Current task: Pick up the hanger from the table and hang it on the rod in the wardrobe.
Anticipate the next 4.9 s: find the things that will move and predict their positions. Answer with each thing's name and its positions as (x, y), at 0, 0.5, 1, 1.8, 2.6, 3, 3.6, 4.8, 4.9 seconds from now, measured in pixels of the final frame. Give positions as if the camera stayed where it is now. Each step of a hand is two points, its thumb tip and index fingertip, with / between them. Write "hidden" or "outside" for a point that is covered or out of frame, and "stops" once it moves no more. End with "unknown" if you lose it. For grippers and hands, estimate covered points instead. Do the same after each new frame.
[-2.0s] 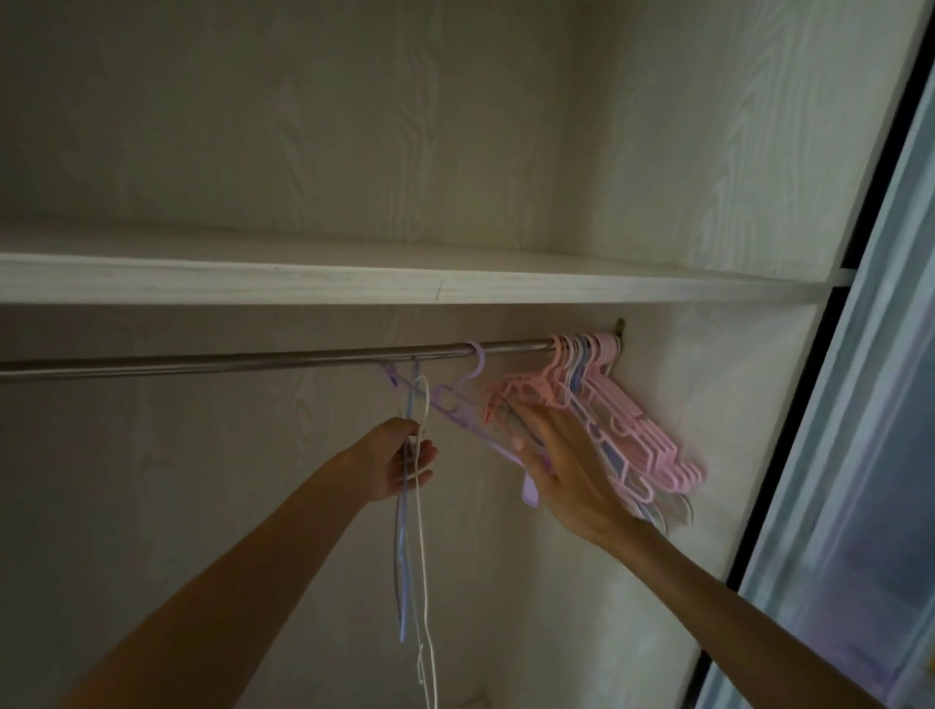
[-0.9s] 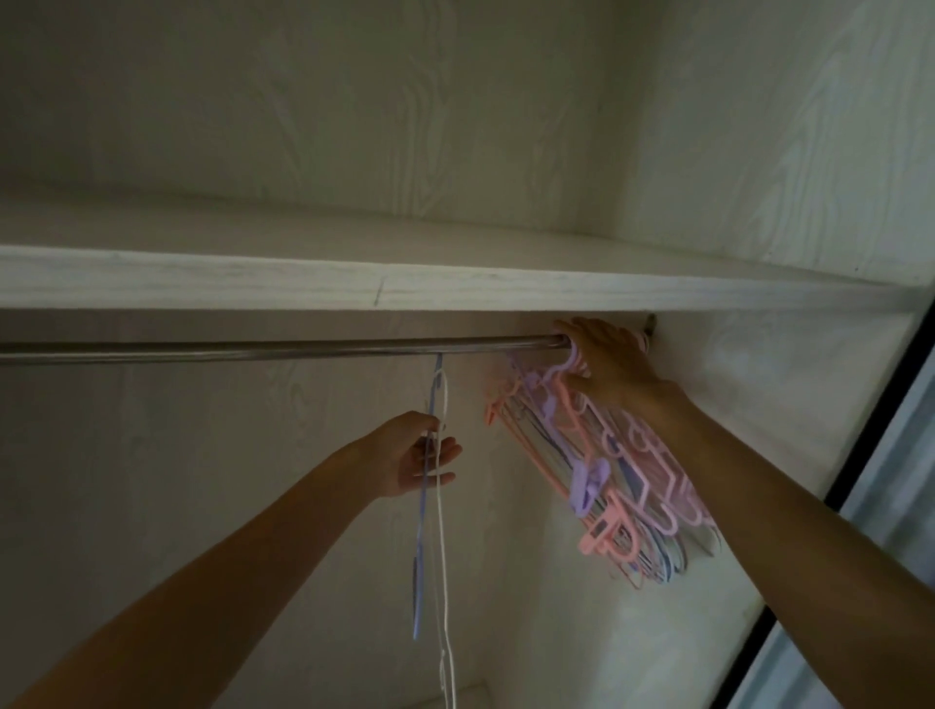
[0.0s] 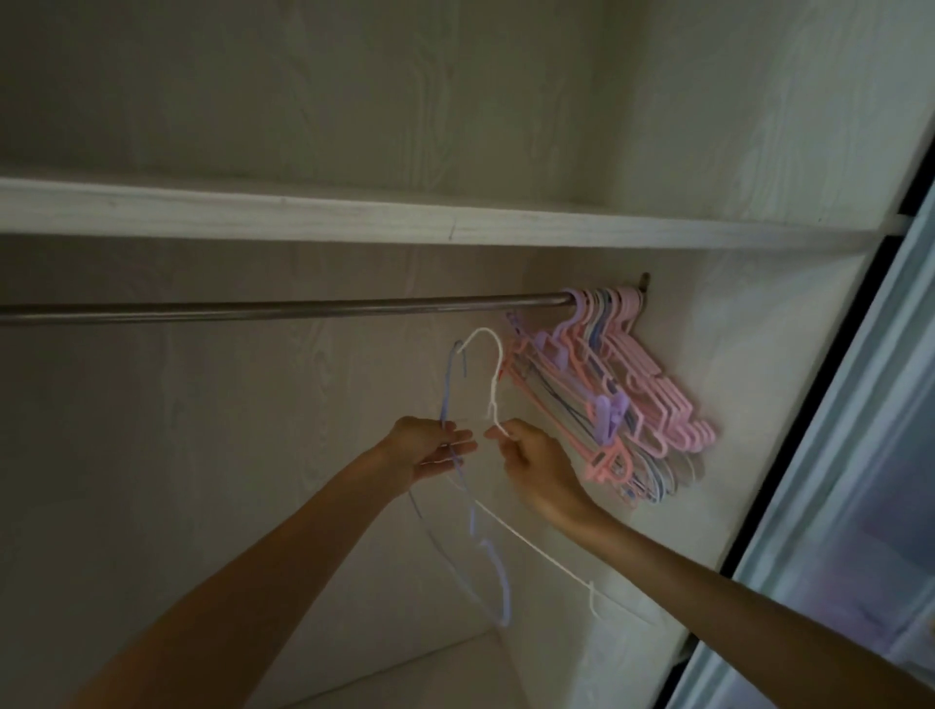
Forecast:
white wire hanger: (511, 490) (518, 420) (488, 411) (564, 412) stops
blue wire hanger: (456, 504) (429, 484) (405, 490) (411, 487) (528, 499) (519, 415) (517, 417) (546, 413) (541, 413)
left hand: (460, 436)/(463, 430) (422, 420)/(426, 415) (416, 407)/(422, 404) (447, 409)/(454, 405) (455, 423)/(487, 349) (428, 345)/(429, 285) (422, 360)/(430, 283) stops
right hand: (503, 439)/(487, 439) (513, 367)/(513, 358) (492, 325)/(504, 277) (520, 323)/(521, 303) (513, 422)/(511, 450) (508, 361)/(513, 368) (501, 381)/(518, 368) (553, 333)/(554, 284) (553, 340)/(552, 304)

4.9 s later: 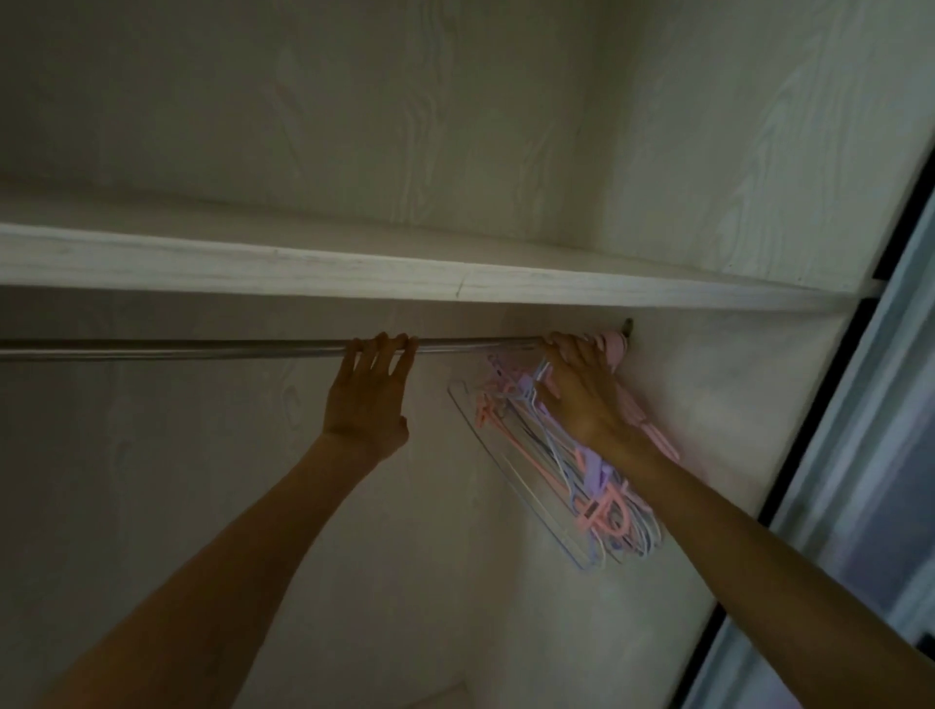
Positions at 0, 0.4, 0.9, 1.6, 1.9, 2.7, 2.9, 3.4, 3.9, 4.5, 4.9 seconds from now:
left hand: (410, 408)/(411, 326) (485, 599)/(503, 555) outside outside outside outside outside outside outside outside outside
right hand: (541, 388)/(541, 351) (614, 599)/(596, 588) outside outside outside outside outside outside outside outside outside

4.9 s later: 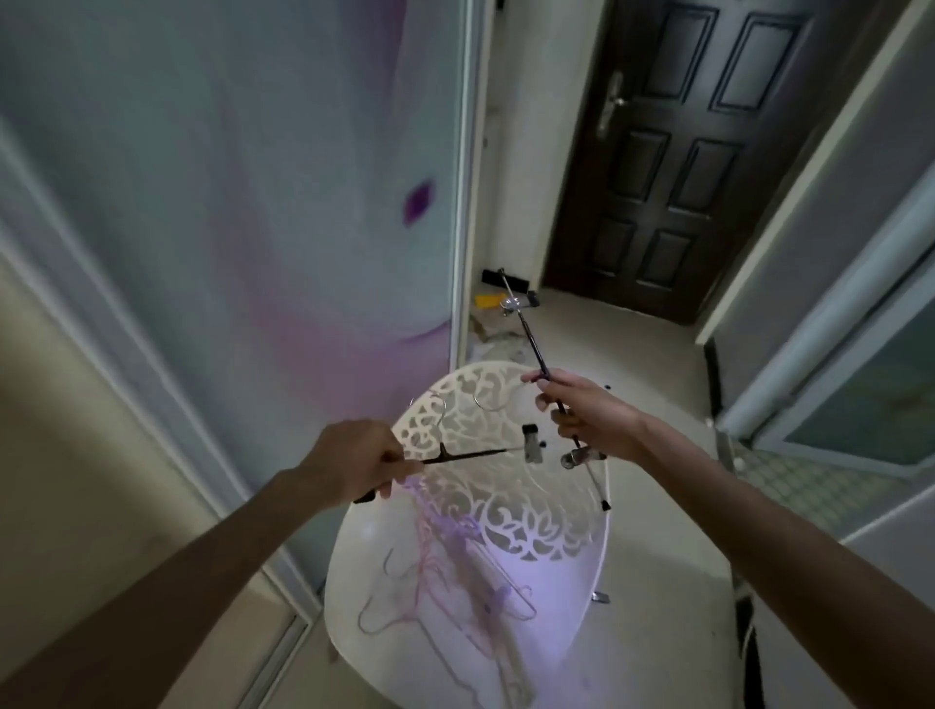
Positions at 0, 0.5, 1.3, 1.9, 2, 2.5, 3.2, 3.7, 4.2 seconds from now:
black metal clip hanger: (552, 387) (326, 416) outside outside outside outside outside outside outside
black metal clip hanger: (444, 458) outside hidden outside outside outside outside outside outside
left hand: (424, 459)/(391, 488) outside unknown
right hand: (542, 381)/(522, 386) (285, 476)/(269, 475) outside outside outside outside outside outside outside

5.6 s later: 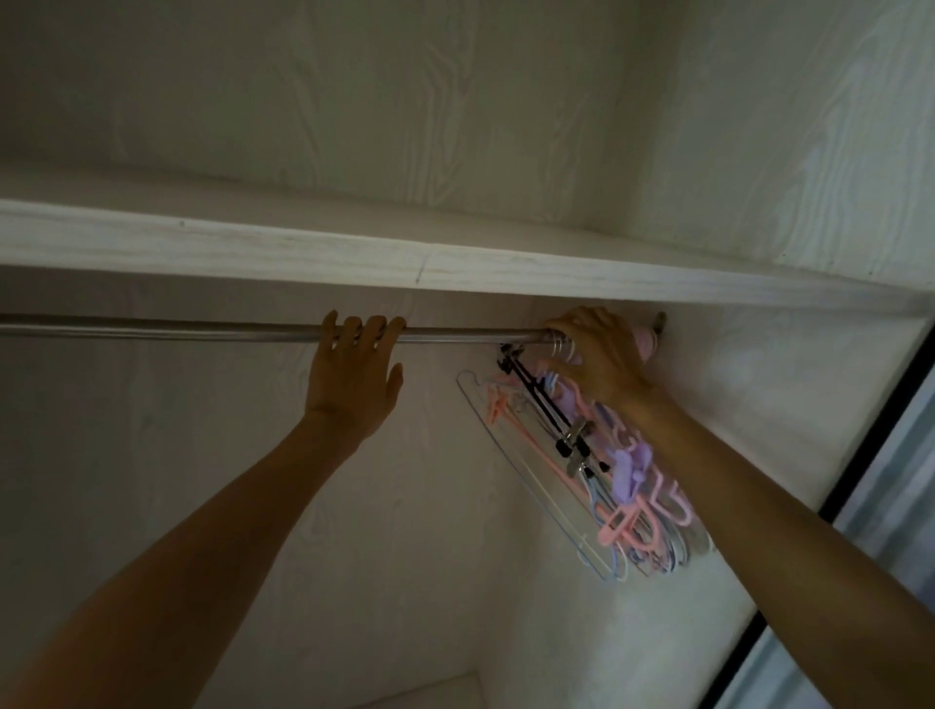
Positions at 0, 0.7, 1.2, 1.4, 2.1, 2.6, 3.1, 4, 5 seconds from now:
left hand: (400, 362)/(396, 314) (524, 557)/(523, 534) outside outside outside outside outside outside outside
right hand: (545, 365)/(548, 328) (655, 553)/(647, 533) outside outside outside outside outside outside outside

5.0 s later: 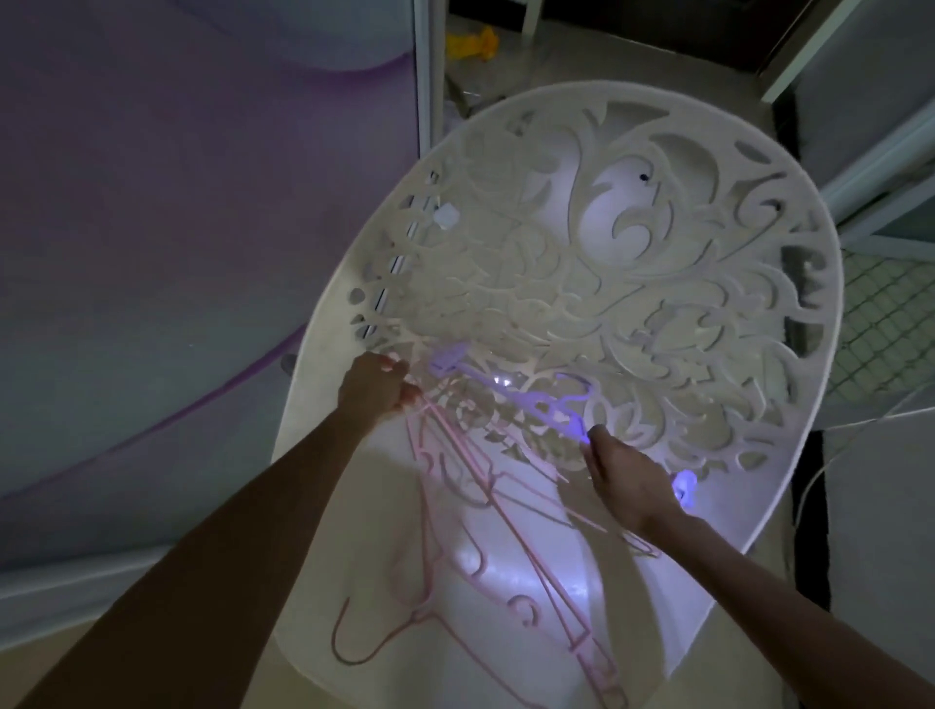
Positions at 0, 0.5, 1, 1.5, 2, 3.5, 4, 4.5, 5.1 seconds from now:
purple plastic clip hanger: (552, 409) (543, 421) (614, 482) hidden hidden hidden hidden hidden hidden
pink wire hanger: (519, 468) (508, 549) (589, 590) outside hidden hidden hidden hidden hidden
left hand: (409, 362)/(412, 374) (411, 422)/(407, 429) (375, 488)/(408, 501) unknown
right hand: (583, 442)/(598, 455) (565, 455)/(574, 470) (640, 502)/(630, 539) unknown

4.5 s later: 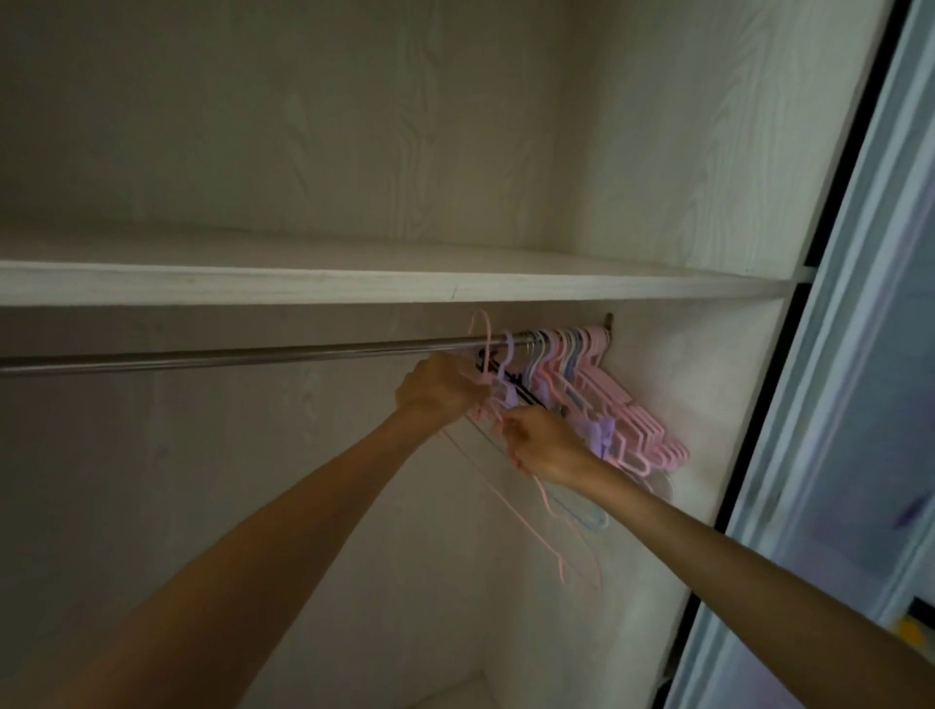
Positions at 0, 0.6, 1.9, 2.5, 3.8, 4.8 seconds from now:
pink wire hanger: (508, 460) (497, 443) stops
left hand: (494, 380)/(476, 369) (386, 378)/(403, 327) (521, 500)/(527, 465) outside outside outside
right hand: (511, 423)/(503, 446) (479, 387)/(483, 363) (632, 470)/(617, 467) outside outside outside

